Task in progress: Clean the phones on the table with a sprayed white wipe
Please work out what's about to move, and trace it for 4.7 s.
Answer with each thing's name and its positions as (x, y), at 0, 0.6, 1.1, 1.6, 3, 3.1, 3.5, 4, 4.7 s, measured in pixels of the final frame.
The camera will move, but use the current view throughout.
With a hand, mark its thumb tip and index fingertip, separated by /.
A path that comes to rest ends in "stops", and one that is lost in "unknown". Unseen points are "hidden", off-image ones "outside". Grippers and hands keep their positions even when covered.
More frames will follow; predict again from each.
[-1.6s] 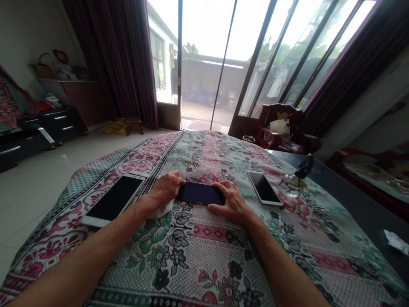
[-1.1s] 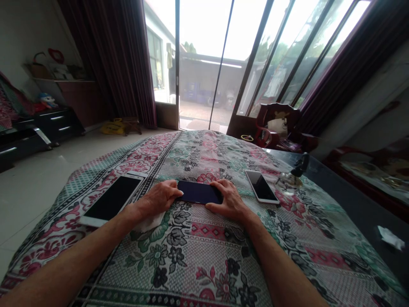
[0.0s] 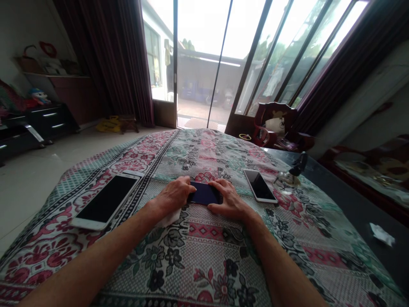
white wipe: (170, 217) (167, 215) (183, 215) (178, 209) (178, 206) (175, 204) (174, 203) (173, 202) (171, 203)
left hand: (189, 192)/(193, 195) (184, 185)/(185, 189) (200, 192)/(200, 196) (189, 183)/(191, 187) (189, 181)/(192, 185) (184, 179)/(188, 182) (179, 179)/(183, 178) (176, 181)/(181, 177) (175, 181)/(176, 177)

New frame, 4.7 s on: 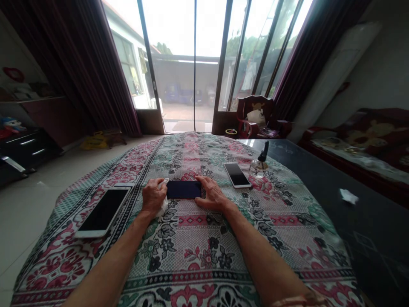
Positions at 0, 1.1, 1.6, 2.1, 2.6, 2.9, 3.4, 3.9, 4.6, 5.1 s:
white wipe: (163, 205) (167, 212) (187, 206) (162, 204) (188, 186) (169, 199) (192, 185) (168, 201) (181, 206) (166, 200)
left hand: (164, 185)/(165, 181) (175, 192)/(181, 196) (191, 197)/(194, 199) (163, 182)/(165, 185) (187, 186)/(189, 189) (169, 178)/(171, 182) (191, 187)/(194, 189) (169, 179)/(170, 183) (187, 182)/(190, 186) (169, 178)/(171, 181)

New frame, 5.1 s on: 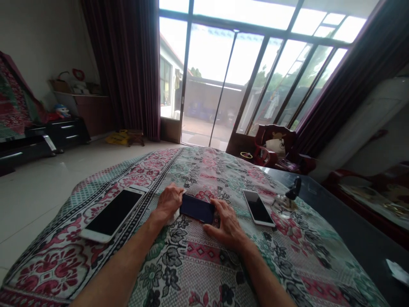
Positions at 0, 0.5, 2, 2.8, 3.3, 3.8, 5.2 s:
white wipe: (174, 216) (175, 215) (175, 224) (188, 234) (189, 232) (191, 233) (187, 238)
left hand: (182, 191)/(183, 195) (185, 191)/(186, 194) (189, 198)/(190, 204) (206, 208)/(204, 215) (206, 207)/(206, 212) (208, 211)/(211, 213) (208, 216)/(211, 220)
right hand: (207, 226)/(210, 201) (208, 227)/(209, 203) (210, 230)/(213, 208) stops

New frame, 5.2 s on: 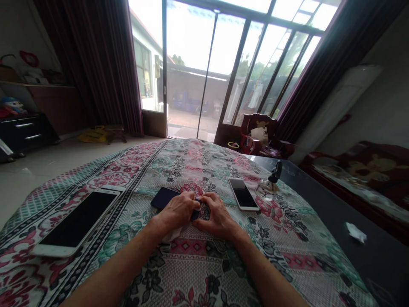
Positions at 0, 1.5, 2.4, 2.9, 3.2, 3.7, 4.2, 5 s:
white wipe: (172, 235) (168, 233) (162, 236) (163, 236) (169, 235) stops
left hand: (194, 209)/(197, 212) (192, 209)/(193, 215) (193, 215)/(192, 225) (191, 216)/(194, 225) (194, 211)/(198, 217) stops
right hand: (196, 223)/(198, 201) (200, 225)/(197, 201) (202, 225)/(197, 201) (206, 222)/(198, 201) stops

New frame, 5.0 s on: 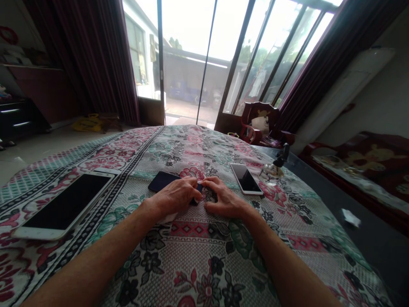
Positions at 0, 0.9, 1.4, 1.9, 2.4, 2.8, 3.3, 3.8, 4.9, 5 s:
white wipe: (167, 218) (155, 216) (160, 218) (161, 219) (159, 218) (156, 218) (152, 217) (148, 216) (151, 216) (152, 216)
left hand: (197, 195)/(200, 204) (187, 193)/(189, 203) (193, 196)/(195, 205) (195, 197)/(195, 207) (192, 196)/(193, 205) (189, 197)/(191, 205) (183, 196)/(186, 204) (179, 196)/(184, 204) (184, 196)/(183, 206) (186, 196)/(185, 205)
right hand: (208, 205)/(199, 186) (197, 205)/(197, 182) (200, 205)/(197, 183) (201, 204)/(197, 183) (199, 205)/(197, 183) stops

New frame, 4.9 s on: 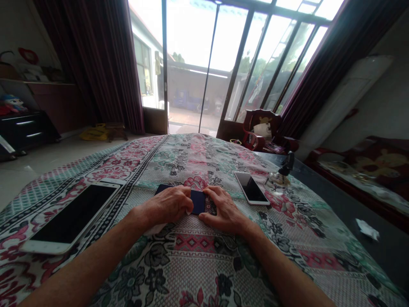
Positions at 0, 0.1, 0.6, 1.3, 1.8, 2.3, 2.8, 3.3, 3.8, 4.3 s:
dark blue phone: (180, 199) (180, 199) (181, 199) (181, 199) (182, 199) (182, 199) (190, 201) stops
white wipe: (155, 229) (156, 228) (152, 227) (153, 228) (145, 222) (142, 222) (147, 226) (155, 229) stops
left hand: (188, 207)/(188, 217) (190, 207)/(190, 217) (186, 205)/(186, 215) (185, 205)/(186, 215) (173, 201)/(177, 211) (169, 200)/(175, 209) (178, 203)/(183, 213) (187, 207)/(187, 216) (186, 209)/(188, 218) (185, 210)/(189, 219)

